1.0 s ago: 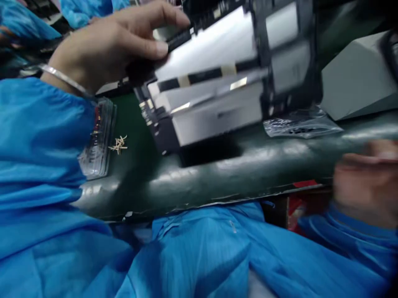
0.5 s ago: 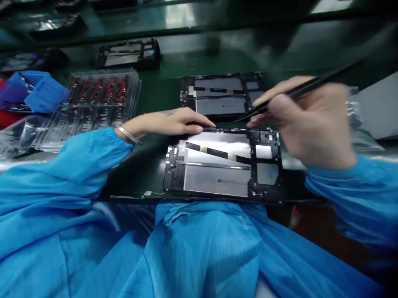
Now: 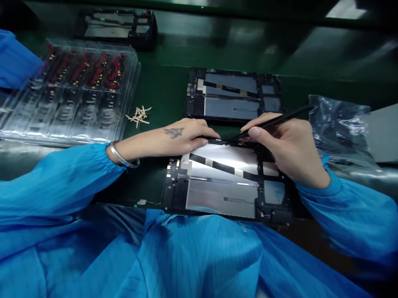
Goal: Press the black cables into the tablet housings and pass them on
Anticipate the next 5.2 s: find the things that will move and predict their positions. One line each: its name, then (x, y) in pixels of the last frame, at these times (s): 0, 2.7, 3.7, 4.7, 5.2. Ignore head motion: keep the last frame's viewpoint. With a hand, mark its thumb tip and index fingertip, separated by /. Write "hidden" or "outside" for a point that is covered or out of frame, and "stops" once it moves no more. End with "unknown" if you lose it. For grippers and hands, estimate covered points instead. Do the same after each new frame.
black tweezers: (271, 123) hidden hidden (271, 106) (262, 116)
black flex cable: hidden hidden hidden (250, 112) (247, 123)
beige adhesive backing strip: hidden hidden hidden (254, 79) (251, 96)
left hand: (208, 141)/(219, 139) (60, 60)/(54, 58) outside (252, 125)/(245, 120) (240, 110)/(229, 115)

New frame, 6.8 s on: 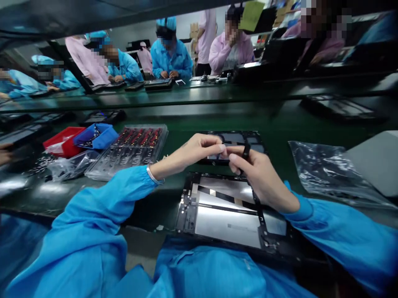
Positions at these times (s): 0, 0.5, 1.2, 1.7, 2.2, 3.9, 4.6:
black tweezers: (246, 153) (254, 154) (253, 166) (250, 173) (247, 180) (251, 178) (249, 163)
black flex cable: (226, 151) (231, 151) (225, 171) (220, 182) (216, 191) (216, 193) (222, 156)
left hand: (233, 150)/(224, 160) (234, 161)/(230, 149) (219, 152)/(217, 157) (146, 234)/(152, 232) (174, 205)/(183, 203) (178, 215)/(179, 206) (226, 159)/(218, 164)
right hand: (226, 155)/(221, 153) (229, 154)/(231, 158) (228, 164)/(231, 165) unknown

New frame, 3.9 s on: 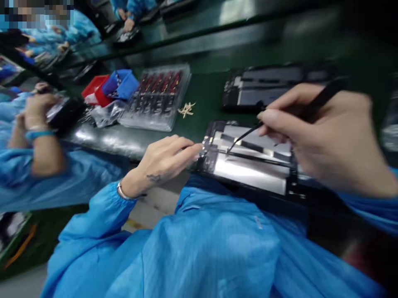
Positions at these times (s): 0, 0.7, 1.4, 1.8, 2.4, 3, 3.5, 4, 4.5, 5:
black tweezers: (314, 106) (317, 85) (328, 137) (328, 133) (327, 132) (331, 129) (322, 133) (317, 136) (315, 137) (289, 180)
black flex cable: (248, 133) (269, 79) (268, 134) (271, 132) (274, 133) (276, 132) (277, 133) (276, 134) (280, 135) hidden
left hand: (200, 156)/(201, 148) (276, 82)/(258, 96) (237, 120)/(239, 120) (249, 126)/(252, 127) (248, 132)/(250, 135) (249, 133)/(253, 134) (249, 131)/(263, 132) (250, 132)/(265, 131) (256, 131)/(273, 130) (274, 124)/(282, 126)
right hand: (266, 109)/(273, 116) (271, 90)/(268, 101) (294, 137)/(297, 144) (295, 133)/(302, 140) (293, 134)/(298, 139) (294, 130)/(302, 139) (294, 134)/(300, 140) (295, 136)/(300, 141) (295, 137)/(300, 142) (360, 193)/(258, 165)

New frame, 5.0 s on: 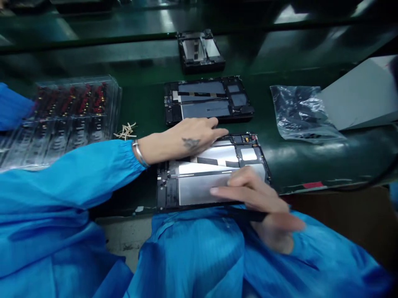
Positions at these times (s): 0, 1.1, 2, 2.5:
black tablet housing with silver panel: (213, 172) hidden (256, 140) hidden
black tweezers: (246, 214) hidden (312, 153) hidden
left hand: (216, 136)/(222, 135) (241, 87)/(222, 105) (221, 109)/(198, 136) (221, 110)/(209, 102)

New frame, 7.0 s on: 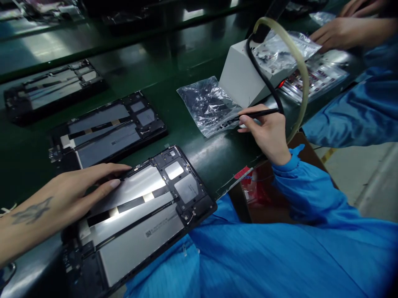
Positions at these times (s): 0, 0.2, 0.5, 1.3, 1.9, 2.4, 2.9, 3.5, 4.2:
black tweezers: (250, 116) (250, 116) (252, 115) (264, 119) outside outside (173, 163) (126, 157) (125, 156)
left hand: (118, 182)/(130, 169) (117, 183)/(129, 169) (116, 177)/(127, 169) (114, 167)/(131, 156) (386, 156)/outside (319, 157)/(327, 123) (119, 183)/(129, 174) (121, 187)/(135, 173) (121, 187)/(135, 173)
right hand: (238, 117)/(238, 114) (239, 116)/(238, 114) (242, 116)/(240, 114) (248, 118)/(245, 118) outside outside/(387, 141) (111, 171)/(126, 163) (115, 167)/(123, 170) (114, 167)/(124, 168)

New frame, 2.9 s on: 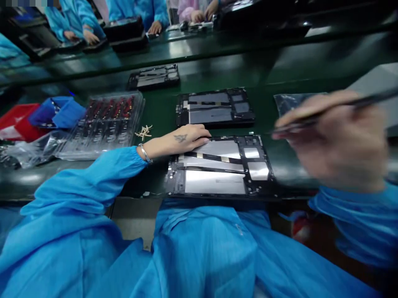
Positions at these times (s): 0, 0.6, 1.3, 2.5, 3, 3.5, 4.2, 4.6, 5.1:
black tweezers: (336, 112) (236, 121) (234, 120) hidden hidden hidden (223, 113) (221, 120) (216, 131)
black flex cable: hidden hidden hidden hidden hidden (144, 84) (202, 113) (201, 129) (194, 127)
beige adhesive backing strip: hidden hidden hidden hidden hidden hidden (202, 106) (199, 111) (146, 114)
left hand: (209, 140)/(211, 139) (208, 143)/(215, 141) (208, 143)/(215, 141) (95, 93)/(102, 93) (98, 105)/(94, 104) (132, 88)/(144, 90) (199, 153)/(204, 150) (193, 120)/(192, 124) (142, 114)/(144, 118)
right hand: (280, 108)/(267, 114) (221, 125)/(222, 131) (221, 125)/(222, 130) unknown

